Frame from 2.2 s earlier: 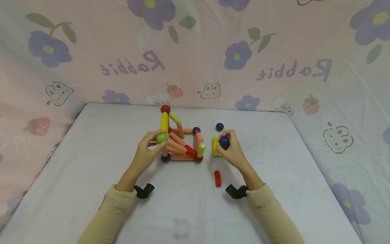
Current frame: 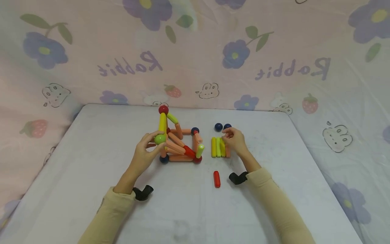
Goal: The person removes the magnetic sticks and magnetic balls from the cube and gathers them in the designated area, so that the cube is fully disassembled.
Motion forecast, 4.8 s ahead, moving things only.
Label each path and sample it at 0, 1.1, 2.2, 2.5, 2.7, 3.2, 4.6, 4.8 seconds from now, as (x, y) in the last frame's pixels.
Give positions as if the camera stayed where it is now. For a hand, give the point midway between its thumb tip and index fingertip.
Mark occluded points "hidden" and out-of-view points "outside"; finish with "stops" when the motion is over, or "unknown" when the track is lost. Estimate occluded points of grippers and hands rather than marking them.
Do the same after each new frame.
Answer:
long lime green magnetic stick: (199, 150) (204, 150) (233, 144) (232, 147) (232, 148) hidden (231, 145) (231, 145)
long salmon pink magnetic stick: (199, 139) (199, 139) (199, 139) (199, 139) (199, 139) (199, 139) (206, 132) (213, 133)
right hand: (225, 136) (203, 154) (235, 144) (235, 147) (234, 147) (223, 143) (204, 136) (211, 137)

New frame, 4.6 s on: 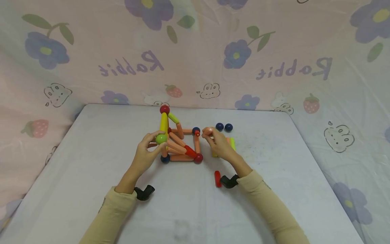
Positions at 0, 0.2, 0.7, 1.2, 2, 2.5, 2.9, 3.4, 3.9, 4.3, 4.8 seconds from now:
long salmon pink magnetic stick: (207, 132) (214, 133) (232, 139) (238, 146) stops
short red magnetic stick: (197, 134) (197, 134) (197, 134) (197, 134) (197, 134) (197, 134) (197, 134) (197, 134) (199, 128) (202, 127) (208, 140)
right hand: (205, 136) (212, 137) (233, 138) (240, 145) (231, 141) (206, 137) (198, 134) (198, 134) (199, 129) (201, 128) (208, 137)

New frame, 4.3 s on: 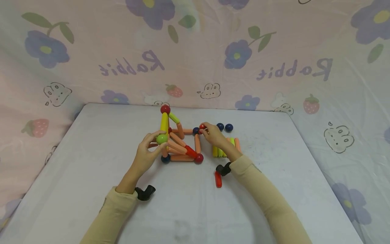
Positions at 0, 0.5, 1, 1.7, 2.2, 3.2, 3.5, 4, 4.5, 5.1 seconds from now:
short red magnetic stick: (202, 127) (208, 140) (218, 158) (226, 178) stops
long salmon pink magnetic stick: (177, 146) (177, 146) (177, 146) (177, 146) (177, 146) (177, 146) (176, 145) (176, 138) (180, 138) (201, 135)
right hand: (201, 129) (208, 137) (218, 156) (226, 176) (226, 174) (183, 142) (177, 146) (177, 147) (181, 137) (202, 132)

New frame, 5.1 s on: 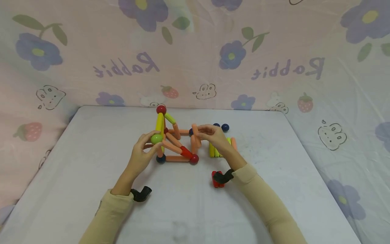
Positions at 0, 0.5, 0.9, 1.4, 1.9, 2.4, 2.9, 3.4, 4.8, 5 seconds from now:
long salmon pink magnetic stick: (196, 135) (217, 138) (232, 141) (240, 146) (238, 148) stops
long salmon pink magnetic stick: (176, 131) (176, 131) (176, 131) (176, 131) (176, 131) (176, 131) (176, 131) (177, 131) (193, 137) (200, 137)
right hand: (198, 132) (219, 134) (235, 137) (242, 142) (241, 143) (224, 136) (188, 132) (176, 124) (187, 126) (195, 127)

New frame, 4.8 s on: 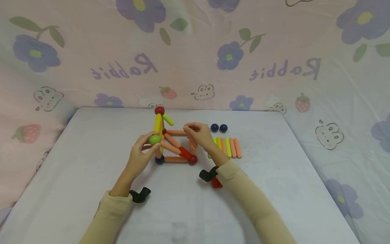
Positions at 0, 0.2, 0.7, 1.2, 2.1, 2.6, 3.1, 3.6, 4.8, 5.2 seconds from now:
long salmon pink magnetic stick: (191, 138) (198, 138) (220, 140) (234, 145) (243, 147) stops
right hand: (186, 127) (194, 127) (216, 129) (232, 132) (243, 139) (244, 139) (231, 136) (198, 131) (167, 116) (169, 115)

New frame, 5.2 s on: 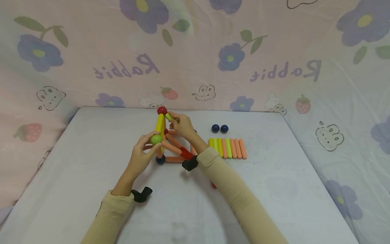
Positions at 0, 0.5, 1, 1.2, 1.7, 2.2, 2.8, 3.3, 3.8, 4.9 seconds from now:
short lime green magnetic stick: (169, 118) (172, 121) (187, 135) (197, 141) (214, 159) (224, 172) (225, 179) stops
left hand: (161, 139) (161, 139) (161, 139) (161, 139) (161, 139) (160, 139) (161, 139) (154, 130) (153, 111) (153, 112)
right hand: (170, 115) (171, 119) (185, 133) (196, 139) (214, 156) (224, 170) (225, 177) (216, 167) (173, 149) (158, 145)

